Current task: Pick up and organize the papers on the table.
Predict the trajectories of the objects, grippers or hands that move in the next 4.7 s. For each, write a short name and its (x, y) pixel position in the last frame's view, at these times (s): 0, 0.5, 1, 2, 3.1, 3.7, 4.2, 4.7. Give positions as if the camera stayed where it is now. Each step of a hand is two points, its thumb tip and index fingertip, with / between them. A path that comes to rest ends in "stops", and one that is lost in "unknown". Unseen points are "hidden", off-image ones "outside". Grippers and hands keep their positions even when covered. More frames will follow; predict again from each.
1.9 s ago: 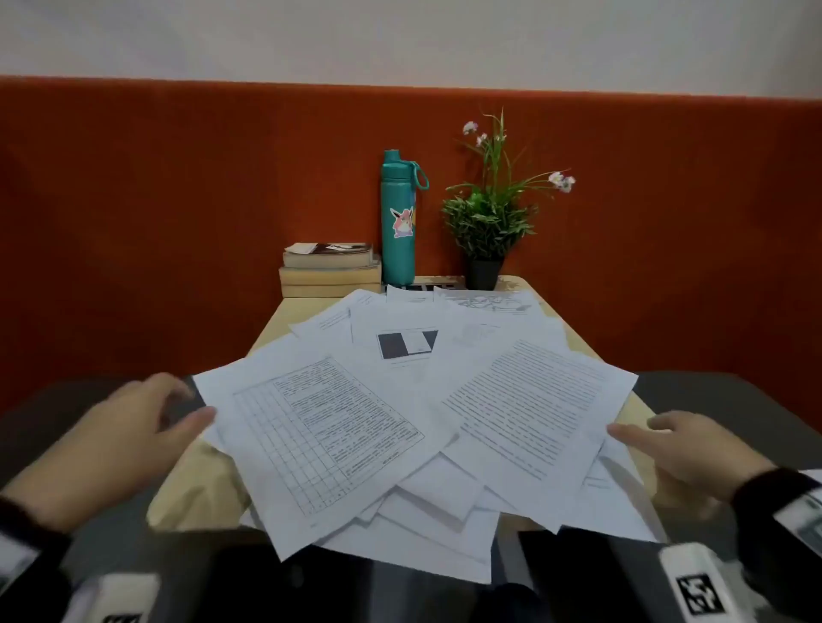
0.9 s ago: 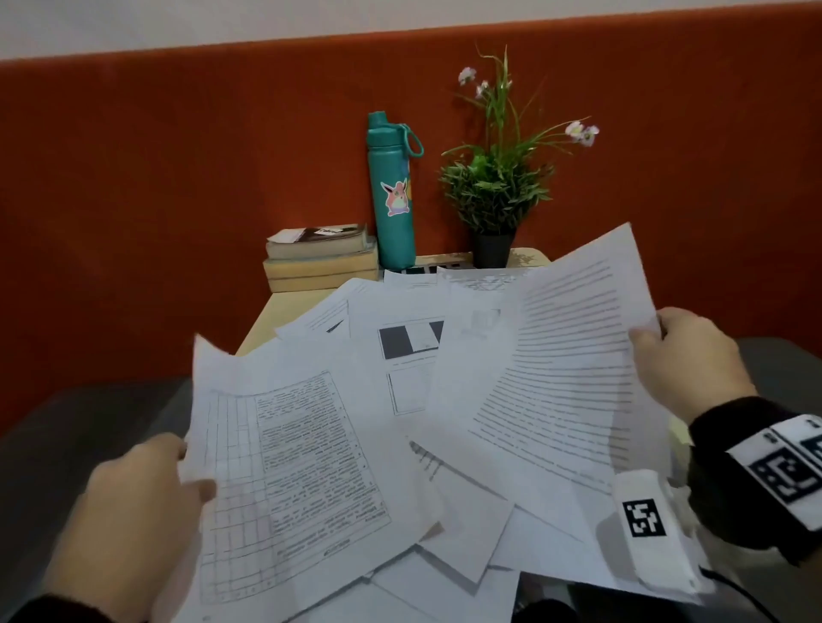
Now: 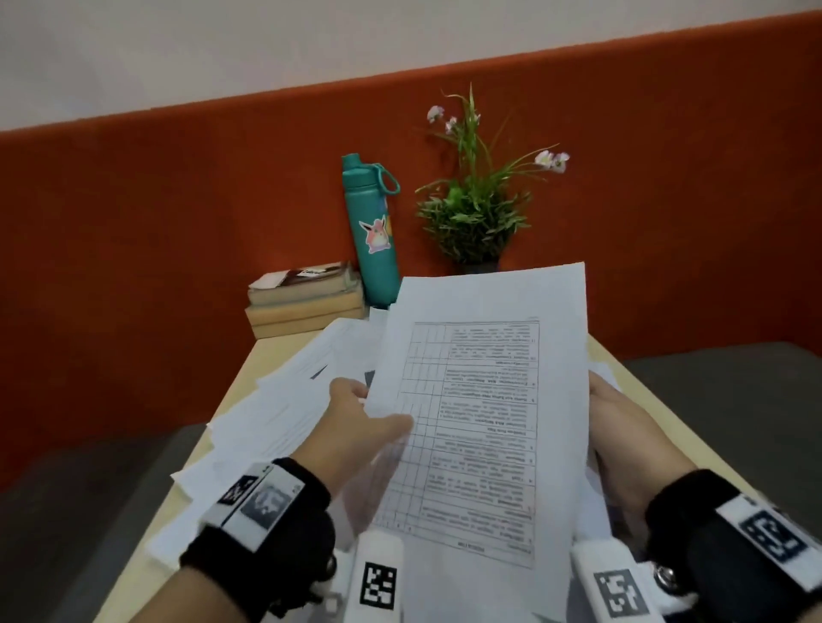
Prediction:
sheet with printed grid table: (473, 437) (600, 401) (575, 435) (532, 406) hidden hidden hidden hidden
sheets with diagrams: (404, 389) (405, 386) (430, 373) (392, 293) (419, 410) (337, 405) (315, 413) (315, 412)
sheets with text and gray figure: hidden hidden hidden hidden hidden (480, 355) (498, 346) (515, 379)
left hand: (407, 415)/(377, 393) (400, 388)/(318, 391) (460, 426)/(388, 359) (316, 293)/(314, 313) (365, 397)/(370, 382) (292, 437)/(301, 424) (267, 450)/(268, 417) (271, 449)/(271, 416)
right hand: (539, 378)/(523, 372) (669, 405)/(641, 384) (635, 428)/(618, 421) (605, 386)/(593, 370) (469, 394)/(457, 377) (470, 338)/(503, 342) (550, 342)/(564, 349) (569, 424)/(592, 423)

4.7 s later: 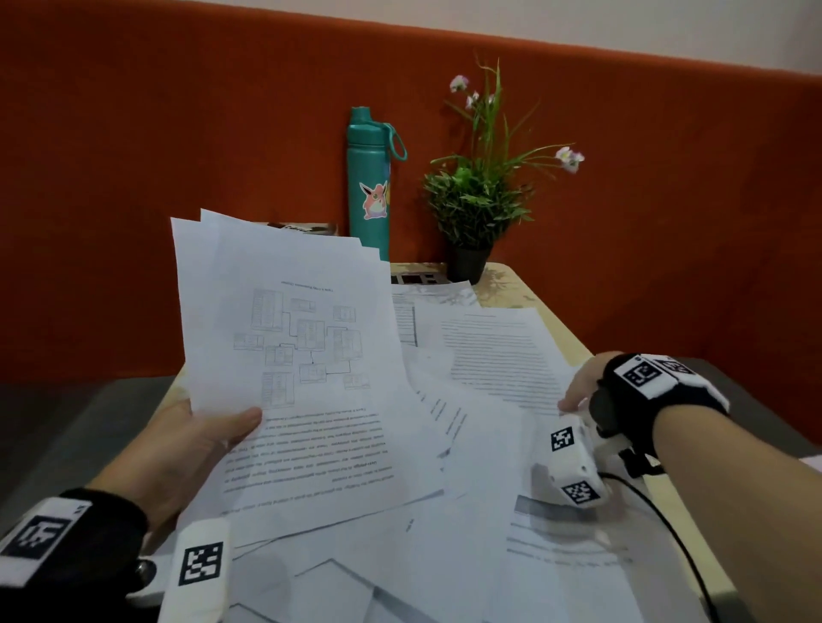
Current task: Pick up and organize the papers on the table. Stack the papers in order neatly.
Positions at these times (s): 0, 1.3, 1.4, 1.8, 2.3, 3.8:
sheets with diagrams: (306, 379) (285, 374) (271, 375) hidden hidden hidden
sheets with text and gray figure: (507, 366) (429, 293) (400, 380) (349, 382) (328, 378) (356, 377)
sheet with text and two small tables: hidden hidden hidden (448, 311) (450, 341) (445, 231)
left hand: (259, 414)/(262, 378) (298, 397)/(302, 386) (282, 379)/(296, 382) (300, 404)/(305, 370) (275, 422)/(287, 397) (308, 382)/(322, 370)
right hand: (557, 414)/(575, 414) (507, 267)/(513, 256) (475, 340)/(481, 329) (435, 351)/(439, 357) (496, 367)/(508, 361) (518, 330)/(520, 315)

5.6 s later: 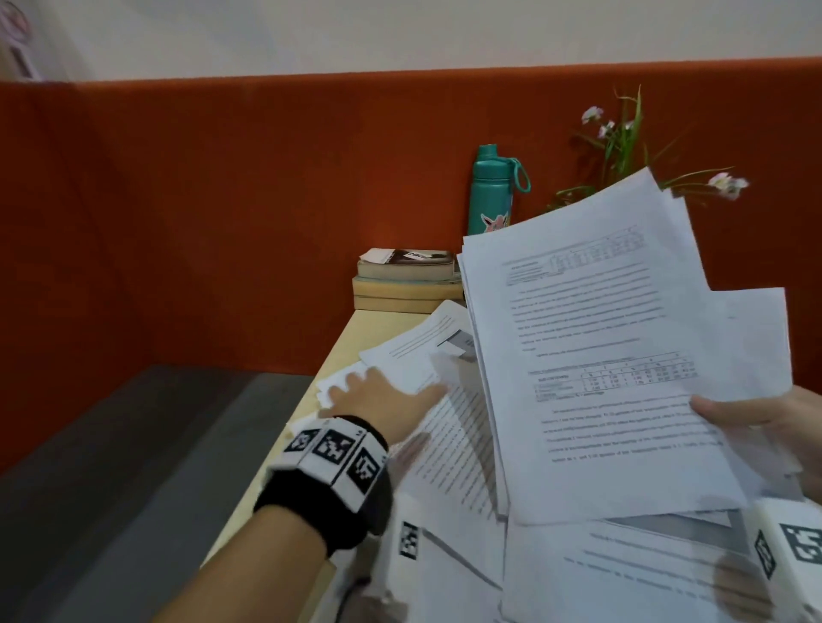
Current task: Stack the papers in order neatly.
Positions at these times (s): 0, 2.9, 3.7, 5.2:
text sheets with small top table: (450, 443) (552, 370) (501, 404) (545, 381)
left hand: (447, 394)/(384, 382) (442, 341)/(445, 332) (374, 339)/(379, 347) (496, 369)/(493, 348)
right hand: (685, 415)/(660, 386) (665, 334)/(648, 392) (645, 448)/(642, 445) (639, 397)/(608, 389)

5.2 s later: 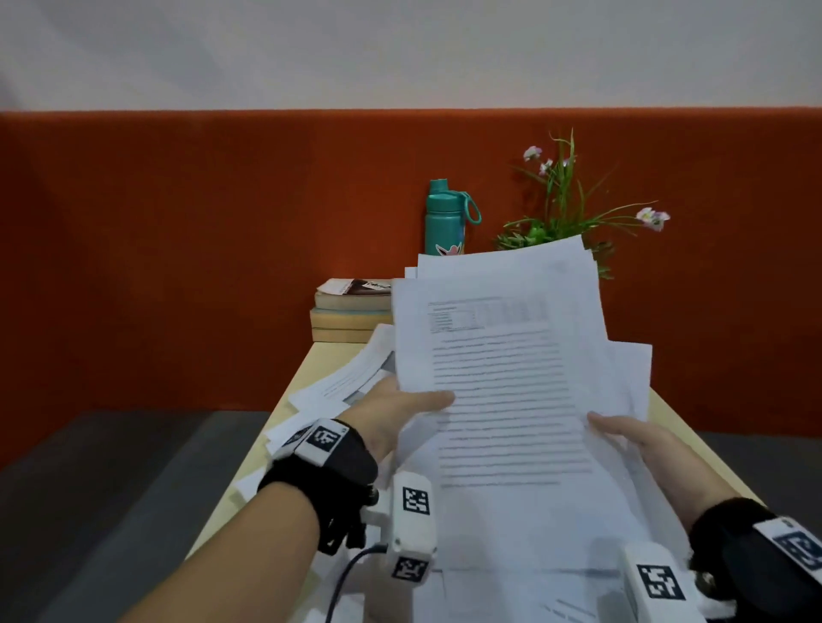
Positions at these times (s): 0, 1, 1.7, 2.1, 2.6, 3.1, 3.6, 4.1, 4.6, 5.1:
text sheets with small top table: (501, 411) (544, 446) (539, 450) (534, 454) (534, 456) (534, 453) (525, 400) (518, 396) (574, 317) hidden
sheets with screenshots: (353, 379) (382, 420) (394, 417) (384, 416) (387, 410) (389, 385) (409, 156) (378, 118) (445, 327) (493, 341)
sheets with contents list: hidden hidden hidden hidden hidden hidden (333, 466) (333, 466) (343, 469) (351, 472)
left hand: (452, 401)/(450, 379) (321, 409)/(311, 408) (355, 432)/(336, 434) (312, 418)/(315, 418) (373, 413)/(327, 429) (385, 404)/(369, 406) (333, 127)/(309, 104) (290, 120)/(289, 121) (377, 334)/(365, 336) (440, 338)/(422, 327)
right hand: (588, 423)/(559, 415) (597, 449)/(577, 425) (590, 458)/(570, 434) (586, 457)/(563, 433) (585, 458)/(563, 432) (583, 456)/(562, 431) (572, 403)/(565, 375) (562, 390)/(558, 360) (549, 370)/(534, 347) (542, 379)/(530, 355)

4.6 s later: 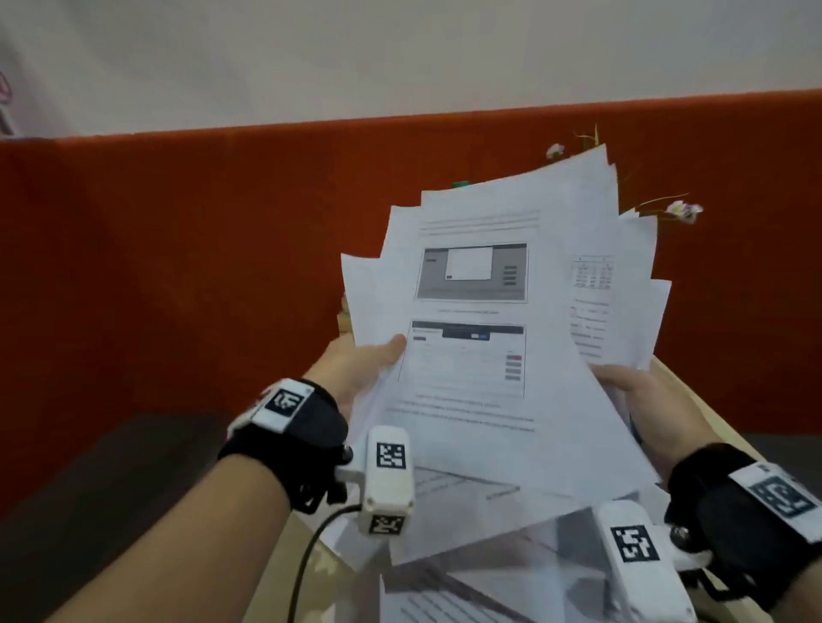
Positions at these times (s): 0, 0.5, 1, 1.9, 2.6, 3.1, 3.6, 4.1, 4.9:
sheets with screenshots: (473, 328) (522, 340) (576, 407) (571, 378) (570, 369) (639, 338) hidden hidden hidden
sheets with contents list: (376, 468) (384, 470) (392, 473) (380, 430) (383, 226) (496, 375) (506, 424) (513, 452) (496, 352)
left hand: (404, 336)/(392, 338) (468, 339)/(448, 329) (354, 483)/(317, 465) (346, 406)/(345, 398) (229, 107)/(209, 150) (387, 301)/(379, 305) (405, 374)/(421, 365) (445, 376)/(426, 355) (423, 350)/(411, 309)
right hand: (579, 369)/(563, 345) (572, 378)/(558, 354) (629, 436)/(625, 401) (623, 432)/(618, 394) (631, 423)/(625, 374) (636, 412)/(624, 381) (584, 389)/(575, 379) (575, 381)/(599, 411) (548, 340)/(540, 305)

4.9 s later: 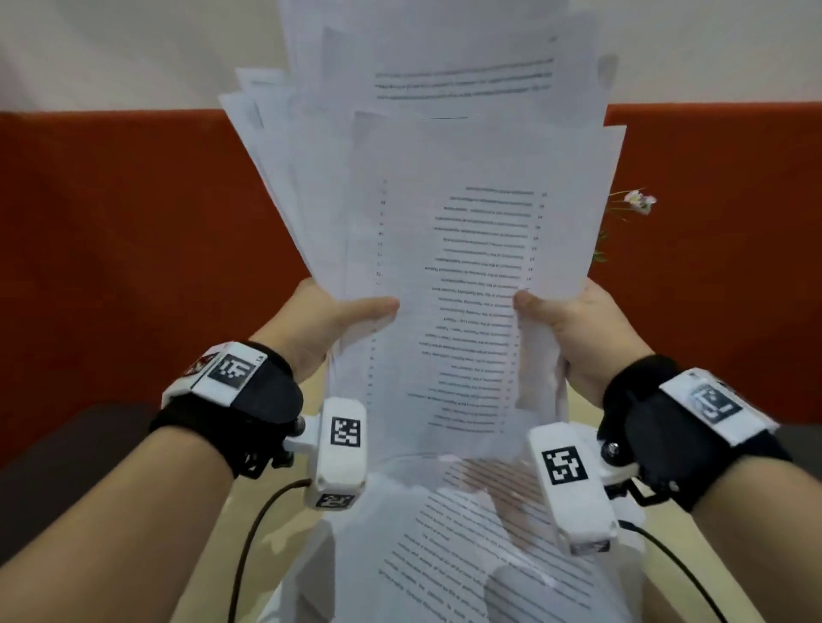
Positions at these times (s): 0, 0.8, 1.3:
sheets with contents list: (469, 295) (366, 353) (348, 322)
loose sheets of printed paragraphs: (469, 546) (486, 533) (490, 529)
left hand: (401, 306)/(390, 273) (319, 354)/(316, 342) (302, 327)/(302, 314)
right hand: (518, 299)/(510, 270) (547, 462)/(600, 470) (590, 418)/(627, 412)

